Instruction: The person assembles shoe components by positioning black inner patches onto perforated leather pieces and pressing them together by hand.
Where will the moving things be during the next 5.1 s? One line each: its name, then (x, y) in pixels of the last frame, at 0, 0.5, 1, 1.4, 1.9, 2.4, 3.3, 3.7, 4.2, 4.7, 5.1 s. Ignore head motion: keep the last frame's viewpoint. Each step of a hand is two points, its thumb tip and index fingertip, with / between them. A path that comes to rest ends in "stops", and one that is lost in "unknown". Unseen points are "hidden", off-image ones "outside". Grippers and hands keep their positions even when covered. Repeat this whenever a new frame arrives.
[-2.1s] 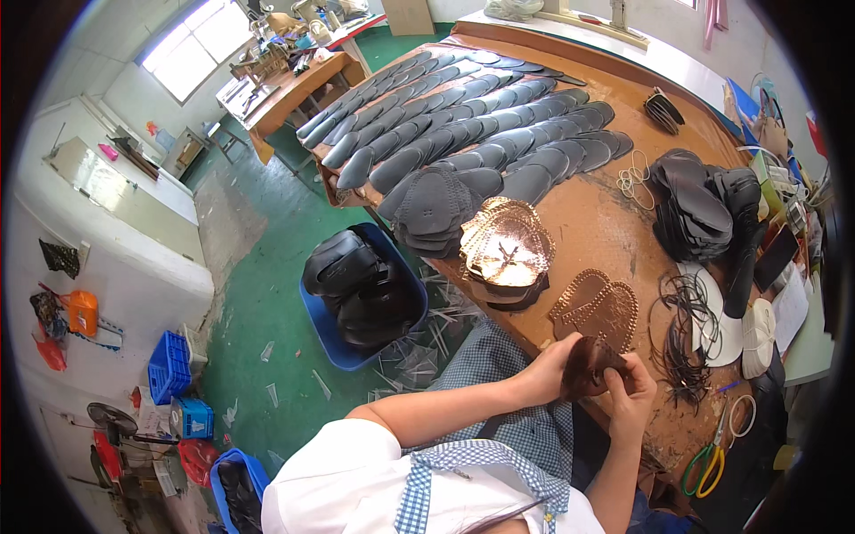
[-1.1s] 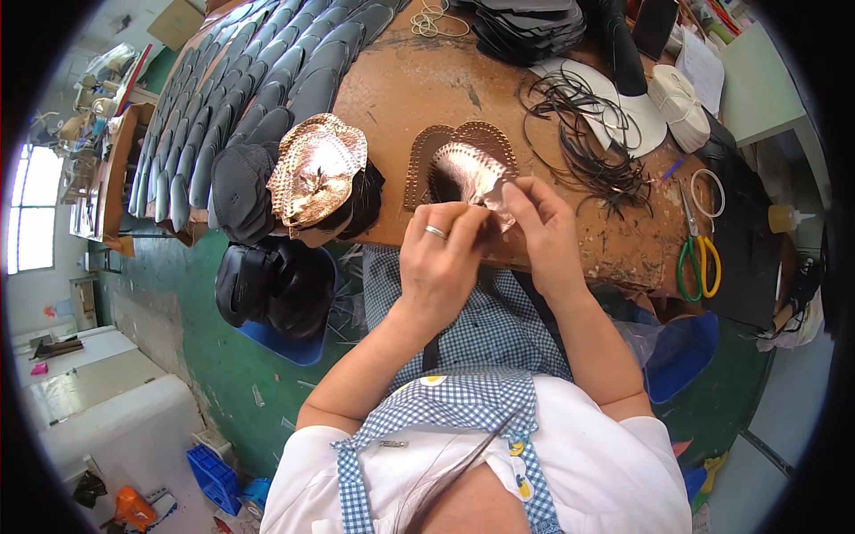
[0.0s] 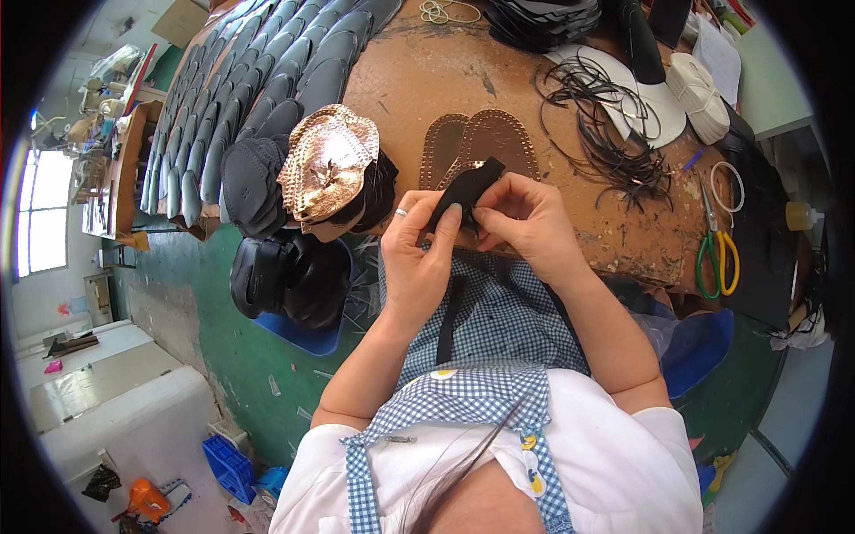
copper perforated leather piece with knotted lace: (466, 195) (471, 182) (467, 200) (481, 192) (482, 188) (487, 198) (462, 195) (462, 193) (470, 195) (482, 208) (486, 192)
left hand: (457, 212)/(458, 201) (469, 216)/(477, 198) (469, 217)/(466, 216) (476, 219)/(471, 219) (472, 225)/(464, 211) (467, 241)/(469, 232) (453, 220)/(449, 209) (452, 221)/(447, 210) (459, 229)/(450, 216) (466, 228)/(464, 223) (478, 229)/(469, 233)
right hand: (477, 212)/(481, 212) (484, 216)/(485, 210) (492, 223)/(487, 212) (496, 219)/(501, 207) (505, 198)/(488, 209) (494, 216)/(484, 217) (481, 224)/(468, 214) (477, 224)/(474, 219) (478, 223)/(481, 222) (481, 237)/(481, 228) (505, 228)/(517, 215)

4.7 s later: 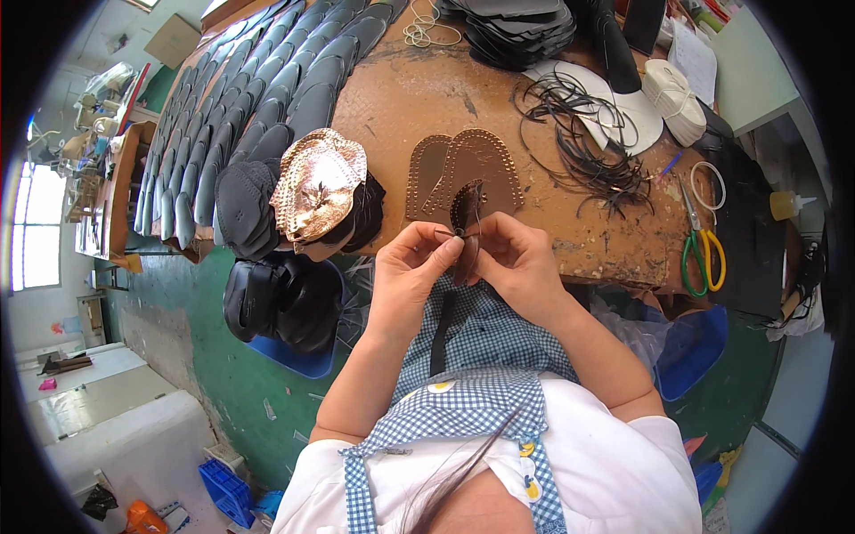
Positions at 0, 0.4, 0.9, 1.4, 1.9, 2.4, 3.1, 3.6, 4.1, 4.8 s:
copper perforated leather piece with knotted lace: (468, 223) (470, 207) (441, 199) (447, 205) (439, 202) (442, 208) (457, 210) (441, 207) (443, 209) (439, 214)
left hand: (453, 243)/(451, 238) (464, 243)/(456, 247) (447, 233)/(459, 222) (459, 238)/(463, 227) (447, 230)/(454, 227) (453, 233)/(458, 226) (463, 247)/(463, 235) stops
right hand: (468, 251)/(468, 242) (490, 240)/(501, 228) (495, 240)/(499, 218) (484, 246)/(481, 237) (491, 236)/(478, 224) (482, 249)/(476, 241) (484, 242)/(481, 238) (480, 240)/(481, 233) (482, 239)/(485, 229) (480, 243)/(481, 237)

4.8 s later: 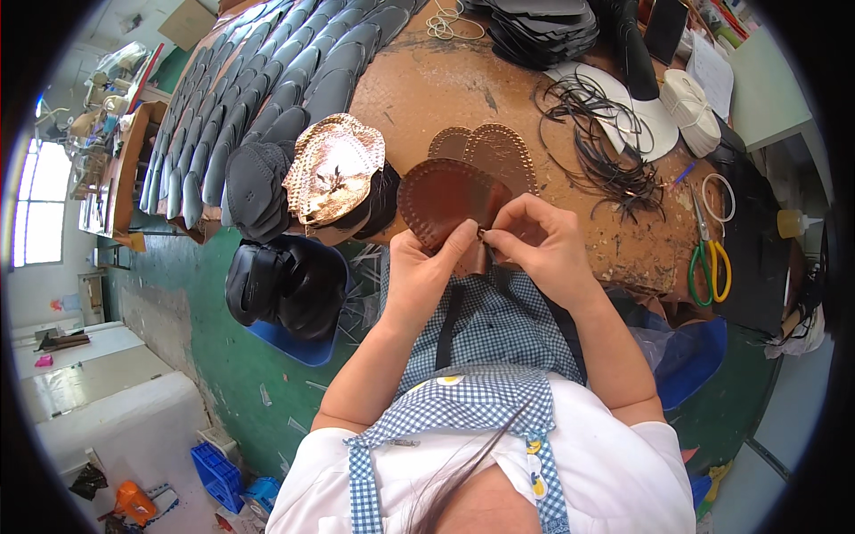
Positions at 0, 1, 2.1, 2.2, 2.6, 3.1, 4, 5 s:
left hand: (472, 232)/(474, 231) (468, 224)/(467, 216) (473, 228)/(473, 218) (472, 227)/(473, 216) (476, 233)/(471, 214) (471, 224)/(470, 212) (471, 228)/(469, 218) (467, 215)/(478, 211)
right hand: (494, 238)/(495, 232) (495, 231)/(501, 224) (494, 231)/(494, 225) (495, 231)/(494, 224) (493, 234)/(497, 223) (492, 235)/(506, 195) (491, 237)/(490, 220) (498, 243)/(507, 231)

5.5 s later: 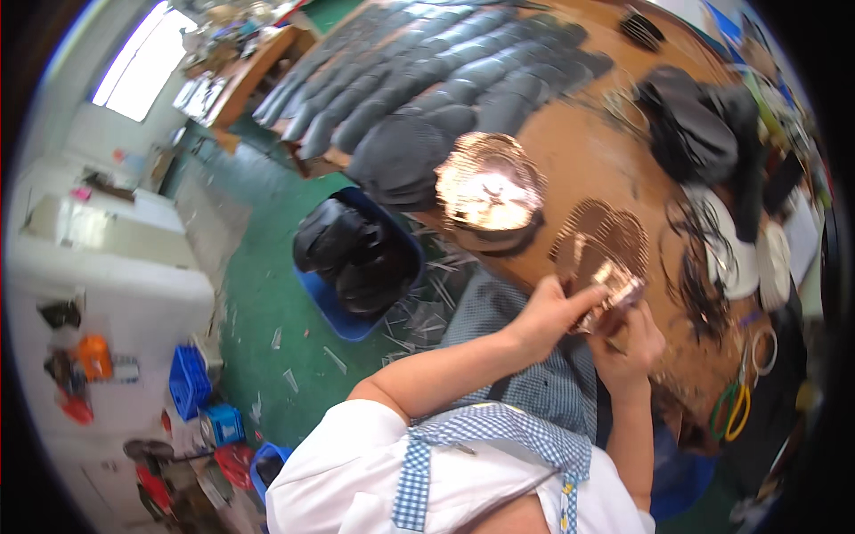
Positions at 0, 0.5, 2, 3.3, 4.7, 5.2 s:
copper perforated leather piece with knotted lace: (598, 282) (620, 278) (602, 294) (603, 284) (488, 184) (488, 184)
copper perforated leather piece: (621, 238) (621, 238) (621, 238) (621, 238) (624, 255) (605, 285)
short dark leather lace: hidden hidden hidden hidden (714, 330) (604, 308)
left hand: (605, 288)/(609, 292) (616, 286)/(610, 279) (594, 310)/(591, 297) (598, 321)/(598, 306) (592, 267)/(582, 247) (576, 286)/(583, 292)
right hand: (605, 318)/(619, 306) (647, 315)/(643, 298) (625, 304)/(619, 295) (626, 304)/(637, 292) (732, 304)/(731, 300) (613, 317)/(615, 313)

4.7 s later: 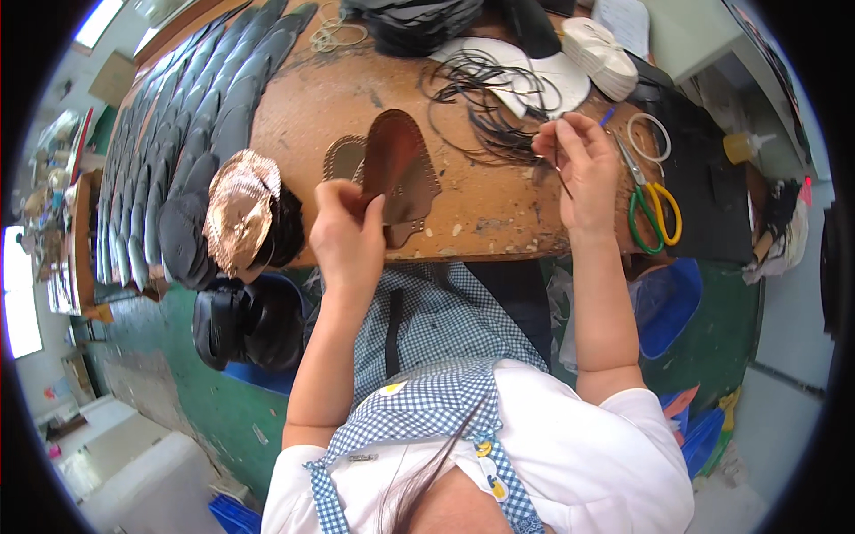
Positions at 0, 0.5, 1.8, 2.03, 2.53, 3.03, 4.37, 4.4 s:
copper perforated leather piece: (397, 170) (392, 212) (387, 223) (397, 223) (364, 212) (372, 218) (405, 235) (404, 239)
short dark leather lace: (557, 163) (412, 231) (406, 237) (414, 237) (398, 228) (396, 230) hidden hidden
left hand: (377, 205)/(352, 195) (368, 234)/(385, 232) (377, 236)/(392, 235) (413, 250)/(412, 241) (389, 237)/(386, 229) (388, 241)/(383, 230) (396, 241)/(395, 230) (397, 240)/(395, 228)
right hand: (558, 125)/(556, 120) (428, 232)/(428, 227) (417, 233)/(422, 226) (424, 211)/(421, 210) (412, 225)/(410, 218) (408, 229)/(406, 221) (413, 243)/(418, 237) (413, 244)/(419, 235)

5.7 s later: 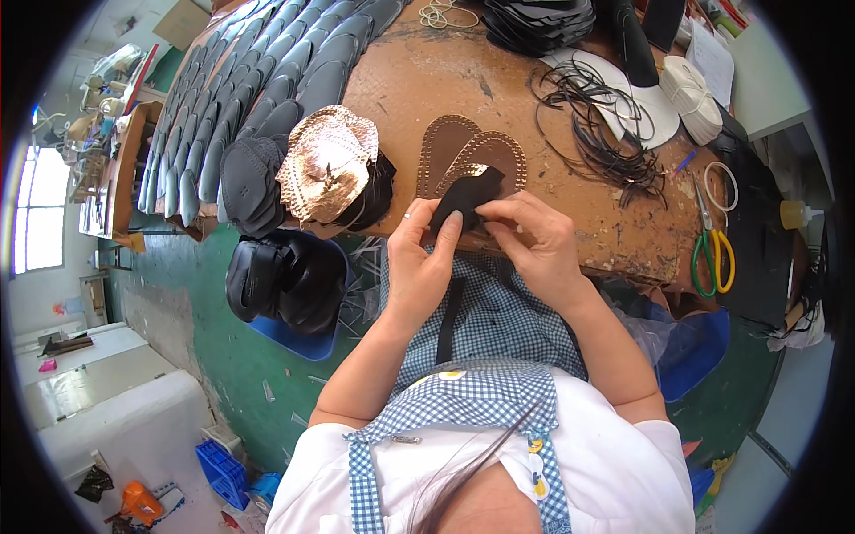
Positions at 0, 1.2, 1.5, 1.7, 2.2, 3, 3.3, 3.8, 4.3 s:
copper perforated leather piece: (466, 198) (474, 200) (477, 203) (479, 201) (469, 202) (484, 187) (495, 200) (500, 210) (489, 201)
short dark leather lace: hidden hidden hidden hidden hidden (481, 201) (487, 206) (487, 223) hidden
left hand: (457, 216)/(455, 213) (465, 222)/(467, 214) (467, 225)/(469, 214) (470, 225)/(475, 213) (473, 219)/(469, 215) (481, 227)/(466, 213) (464, 238)/(466, 226) (468, 251)/(479, 241) (468, 224)/(466, 213)
right hand: (496, 223)/(487, 209) (490, 225)/(490, 222) (491, 226)/(492, 224) (490, 221)/(492, 220) (489, 224)/(485, 219) (518, 194)/(506, 198) (510, 212)/(486, 223) (501, 225)/(504, 235) (494, 234)/(484, 224)

